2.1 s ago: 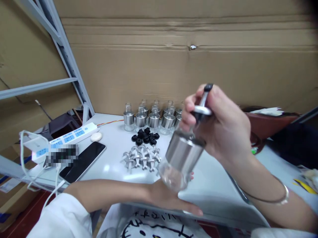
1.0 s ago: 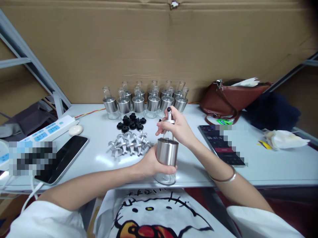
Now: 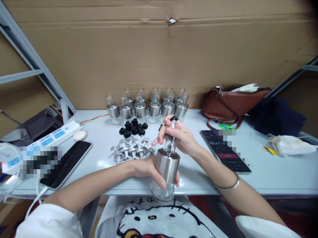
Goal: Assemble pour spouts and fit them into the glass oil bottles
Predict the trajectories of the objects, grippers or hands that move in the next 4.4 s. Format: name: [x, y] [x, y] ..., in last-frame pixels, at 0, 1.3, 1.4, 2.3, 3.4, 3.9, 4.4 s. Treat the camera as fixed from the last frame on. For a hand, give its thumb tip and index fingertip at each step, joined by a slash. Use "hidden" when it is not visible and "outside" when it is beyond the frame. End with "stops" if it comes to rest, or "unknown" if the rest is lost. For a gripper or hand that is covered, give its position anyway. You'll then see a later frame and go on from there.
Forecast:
glass oil bottle with steel sleeve: [166, 167] [166, 168] [151, 145] [112, 110] [116, 111] stops
silver pour spout: [171, 128] hidden hidden hidden [162, 138] [155, 139] [151, 141]
black ribbed stopper: hidden [176, 124] [176, 122] [181, 121] [161, 145] [152, 146] [145, 144]
black spout cap with strap: [174, 119] hidden hidden hidden hidden [156, 129] [157, 139]
left hand: [167, 191]/[179, 174] [163, 175]/[179, 168] [140, 145]/[167, 140] [117, 110]/[111, 107] [159, 148]/[154, 131] [156, 147]/[156, 141] [153, 151]/[153, 140]
right hand: [166, 128]/[170, 127] [170, 111]/[171, 120] [172, 110]/[174, 118] [177, 112]/[179, 117] [157, 126]/[160, 140] [158, 136]/[155, 129] [150, 150]/[149, 135]

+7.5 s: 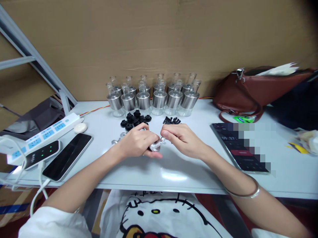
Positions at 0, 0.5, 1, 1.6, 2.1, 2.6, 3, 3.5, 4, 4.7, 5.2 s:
silver pour spout: [157, 144] [160, 139] [164, 136] [163, 135] [159, 130] [161, 128] [161, 132] [160, 132] [160, 134] [125, 100] [138, 110]
black ribbed stopper: hidden hidden [160, 145] [158, 143] [166, 130] [168, 129] [167, 133] [167, 132] [165, 134] [182, 104] [152, 122]
left hand: [165, 159]/[154, 145] [167, 151]/[160, 139] [166, 139]/[162, 139] [161, 131]/[164, 137] [161, 131]/[154, 132] [154, 131]/[150, 135] [159, 136]/[159, 132] [160, 134]/[155, 129] [159, 132]/[150, 137] [114, 96]/[122, 109] [136, 109]/[134, 109]
right hand: [160, 132]/[169, 142] [162, 126]/[173, 138] [171, 120]/[179, 137] [171, 122]/[173, 136] [158, 135]/[160, 133] [164, 119]/[173, 138] [160, 122]/[172, 139] [161, 119]/[171, 138] [163, 125]/[172, 142] [184, 111]/[181, 103] [157, 122]/[150, 120]

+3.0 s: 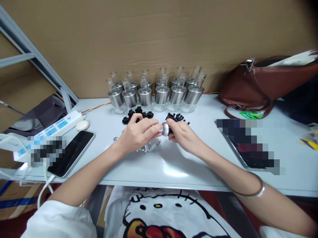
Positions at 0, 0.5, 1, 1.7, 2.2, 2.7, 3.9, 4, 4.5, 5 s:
silver pour spout: [163, 129] [163, 128] [163, 131] [126, 96] [139, 106] [154, 123] [160, 126] stops
black ribbed stopper: [170, 130] [170, 129] [168, 131] [186, 98] [154, 118] hidden hidden hidden hidden hidden
left hand: [161, 133]/[161, 129] [163, 131]/[157, 126] [161, 128]/[152, 133] [114, 91]/[123, 106] [137, 106]/[135, 105] [158, 123]/[149, 123] [153, 126]/[151, 125] stops
right hand: [163, 118]/[175, 135] [164, 115]/[174, 135] [166, 121]/[175, 138] [188, 106]/[185, 97] [159, 118]/[152, 117] [156, 134]/[159, 122] [160, 134]/[161, 128] [160, 134]/[162, 129] [159, 133]/[160, 128] [159, 133]/[159, 124]

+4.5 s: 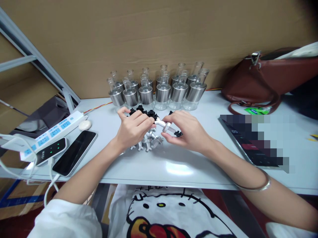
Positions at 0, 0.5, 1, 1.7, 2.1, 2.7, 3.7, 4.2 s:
silver pour spout: [163, 125] [163, 124] [160, 128] [162, 131] [163, 134] [160, 128] [149, 118] [146, 116]
left hand: [155, 122]/[151, 123] [156, 125]/[152, 124] [160, 127]/[163, 124] [167, 140]/[166, 126] [164, 133]/[169, 131] [161, 121]/[162, 126] [148, 117]/[155, 119] [146, 116]/[152, 116]
right hand: [161, 132]/[162, 126] [161, 131]/[161, 123] [159, 133]/[158, 132] [166, 119]/[169, 128] [168, 118]/[174, 129] [168, 119]/[173, 131] [175, 122]/[173, 124] [177, 123]/[173, 124]

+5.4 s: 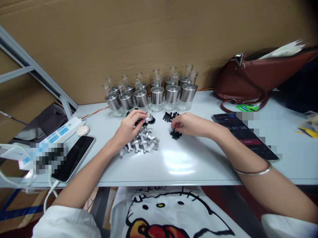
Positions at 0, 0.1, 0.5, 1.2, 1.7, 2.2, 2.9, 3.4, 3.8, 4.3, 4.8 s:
silver pour spout: [148, 118] [152, 122] [153, 134] hidden hidden hidden hidden hidden hidden hidden hidden
left hand: [144, 121]/[148, 119] [148, 125]/[153, 123] [151, 131]/[157, 131] [158, 150]/[162, 136] [158, 146]/[160, 138] [159, 144]/[158, 137] [158, 142]/[158, 137] unknown
right hand: [178, 128]/[173, 131] [176, 127]/[173, 131] [181, 127]/[172, 132] [181, 127]/[172, 132] [181, 128]/[168, 135] [184, 126]/[174, 131] [185, 139]/[177, 130] [175, 139]/[171, 136] [183, 141]/[173, 134] [182, 139]/[173, 133] [169, 133]/[166, 124]

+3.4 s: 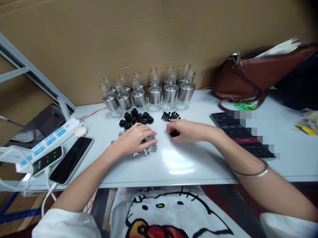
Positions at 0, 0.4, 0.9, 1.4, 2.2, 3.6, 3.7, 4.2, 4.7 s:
right hand: [173, 139]/[170, 136] [181, 141]/[172, 134] [180, 139]/[172, 133] [168, 133]/[164, 124] [165, 113]/[170, 93] [168, 133]/[200, 69] [164, 125]/[206, 77] [181, 115]/[166, 121] [176, 118]/[162, 118]

